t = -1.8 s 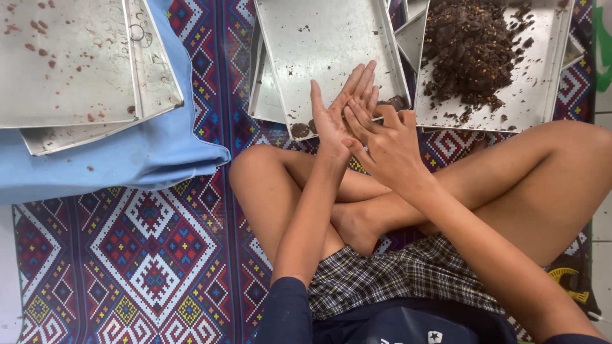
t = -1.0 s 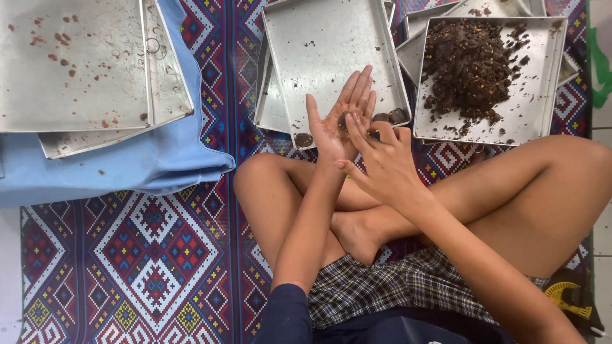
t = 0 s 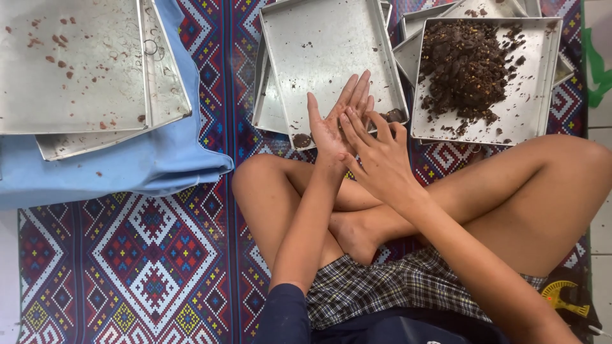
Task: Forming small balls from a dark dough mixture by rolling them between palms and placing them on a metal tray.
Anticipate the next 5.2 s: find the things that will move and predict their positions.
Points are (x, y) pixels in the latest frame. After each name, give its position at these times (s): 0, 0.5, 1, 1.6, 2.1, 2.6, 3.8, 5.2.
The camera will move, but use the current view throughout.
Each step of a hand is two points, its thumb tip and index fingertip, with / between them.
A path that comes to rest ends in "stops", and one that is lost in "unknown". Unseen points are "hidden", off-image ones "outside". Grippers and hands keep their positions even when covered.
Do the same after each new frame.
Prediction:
small dark dough ball: (342, 122) (346, 118) (346, 120) (345, 118) hidden hidden (350, 120) (387, 102)
left hand: (305, 95)/(354, 75) (303, 91)/(352, 72) (307, 95)/(354, 77) (305, 95)/(353, 77) (304, 96)/(351, 76) (301, 92)/(352, 72) (306, 87)/(354, 65) (271, 88)/(307, 60)
right hand: (336, 152)/(340, 113) (336, 155)/(336, 114) (334, 160)/(337, 119) (336, 158)/(338, 116) (336, 155)/(337, 115) (339, 155)/(336, 112) (358, 126)/(353, 106) (400, 98)/(391, 96)

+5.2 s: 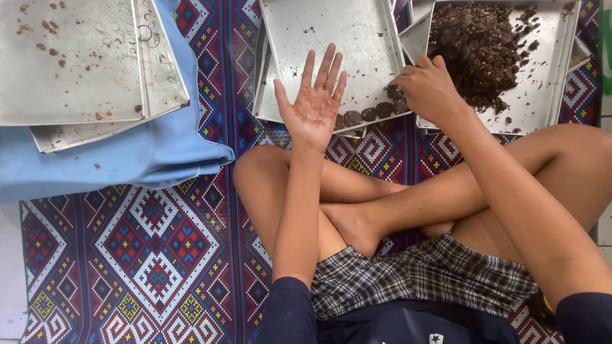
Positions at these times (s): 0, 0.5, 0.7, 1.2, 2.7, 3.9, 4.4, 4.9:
right hand: (408, 87)/(399, 85) (481, 61)/(512, 33) (481, 72)/(502, 50) (480, 71)/(498, 57) (495, 70)/(504, 63) (510, 93)/(513, 88) (469, 111)/(501, 103) (466, 114)/(495, 106)

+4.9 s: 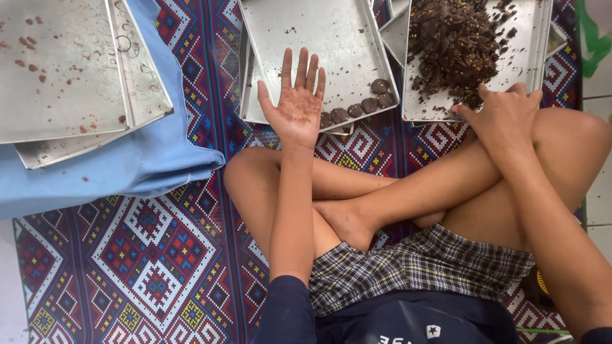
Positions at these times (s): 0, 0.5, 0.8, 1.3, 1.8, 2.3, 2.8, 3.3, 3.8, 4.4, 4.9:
small dark dough ball: hidden hidden hidden hidden (495, 92) (490, 96) (484, 96) (496, 87) (508, 78) (474, 77) (359, 117)
left hand: (260, 82)/(288, 51) (260, 82)/(287, 51) (259, 82)/(288, 50) (260, 80)/(288, 48) (261, 81)/(289, 51) (262, 81)/(290, 50) (263, 82)/(291, 51) (263, 83)/(291, 52) (263, 81)/(290, 50) (287, 76)/(321, 48) (334, 76)/(389, 58)
right hand: (455, 106)/(484, 96) (468, 99)/(491, 88) (453, 111)/(481, 91) (477, 93)/(481, 100) (492, 101)/(504, 88) (482, 105)/(499, 97) (489, 99)/(498, 102) (497, 99)/(500, 100) (511, 88)/(515, 82) (482, 81)/(481, 62) (365, 126)/(359, 106)

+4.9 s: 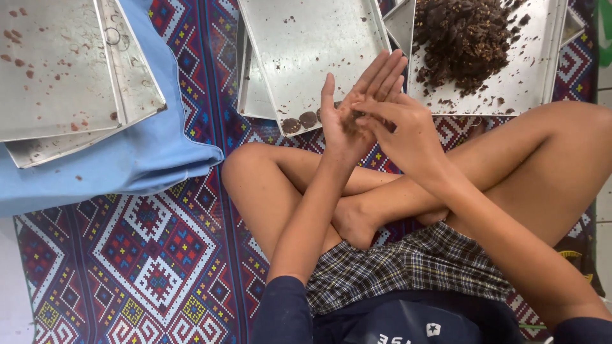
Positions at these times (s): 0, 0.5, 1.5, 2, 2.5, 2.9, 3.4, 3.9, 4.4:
small dark dough ball: (358, 114) hidden hidden (352, 116) (350, 114) (348, 112) (340, 122) (350, 112) (350, 116)
left hand: (332, 71)/(388, 53) (334, 72)/(381, 57) (335, 74)/(378, 59) (313, 73)/(365, 53) (306, 76)/(359, 51) stops
right hand: (364, 123)/(357, 102) (360, 128)/(350, 113) (367, 121)/(354, 116) (362, 124)/(357, 103) (342, 136)/(336, 108) (357, 119)/(354, 93) (347, 147)/(344, 126) (369, 119)/(359, 96) (347, 152)/(338, 126)

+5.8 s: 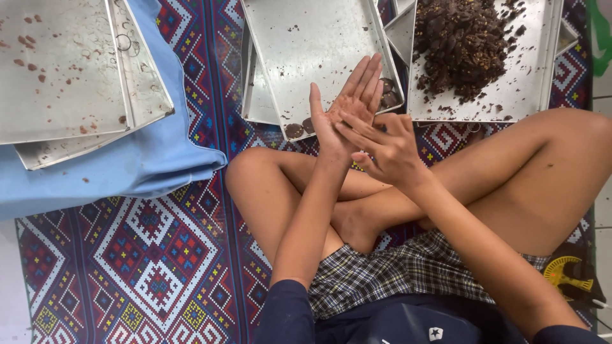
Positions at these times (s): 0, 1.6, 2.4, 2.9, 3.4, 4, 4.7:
left hand: (314, 80)/(366, 58) (319, 82)/(367, 57) (327, 84)/(379, 62) (319, 88)/(370, 63) (310, 82)/(361, 58) (314, 78)/(366, 54) (307, 81)/(357, 56)

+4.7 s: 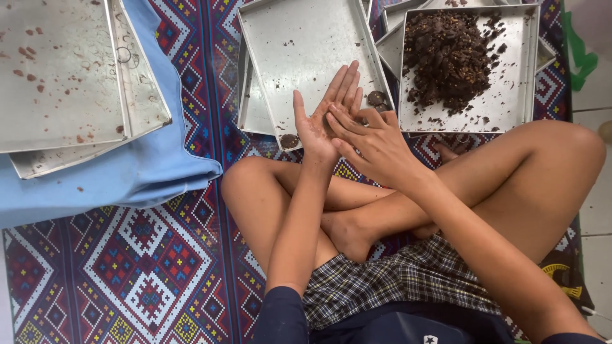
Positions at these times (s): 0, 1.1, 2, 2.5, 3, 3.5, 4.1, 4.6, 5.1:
small dark dough ball: (328, 118) (329, 120) (335, 123) (334, 124) (338, 122) (372, 81) (355, 100) stops
left hand: (295, 88)/(343, 65) (292, 89)/(342, 65) (297, 91)/(347, 66) (296, 92)/(346, 69) (296, 91)/(347, 80) (256, 89)/(298, 60) stops
right hand: (339, 142)/(332, 117) (341, 142)/(338, 118) (345, 138)/(335, 111) (340, 140)/(339, 114) (346, 128)/(342, 112) (372, 87)/(370, 75) (360, 98)/(359, 90) (362, 101)/(354, 94) (429, 62)/(426, 48)

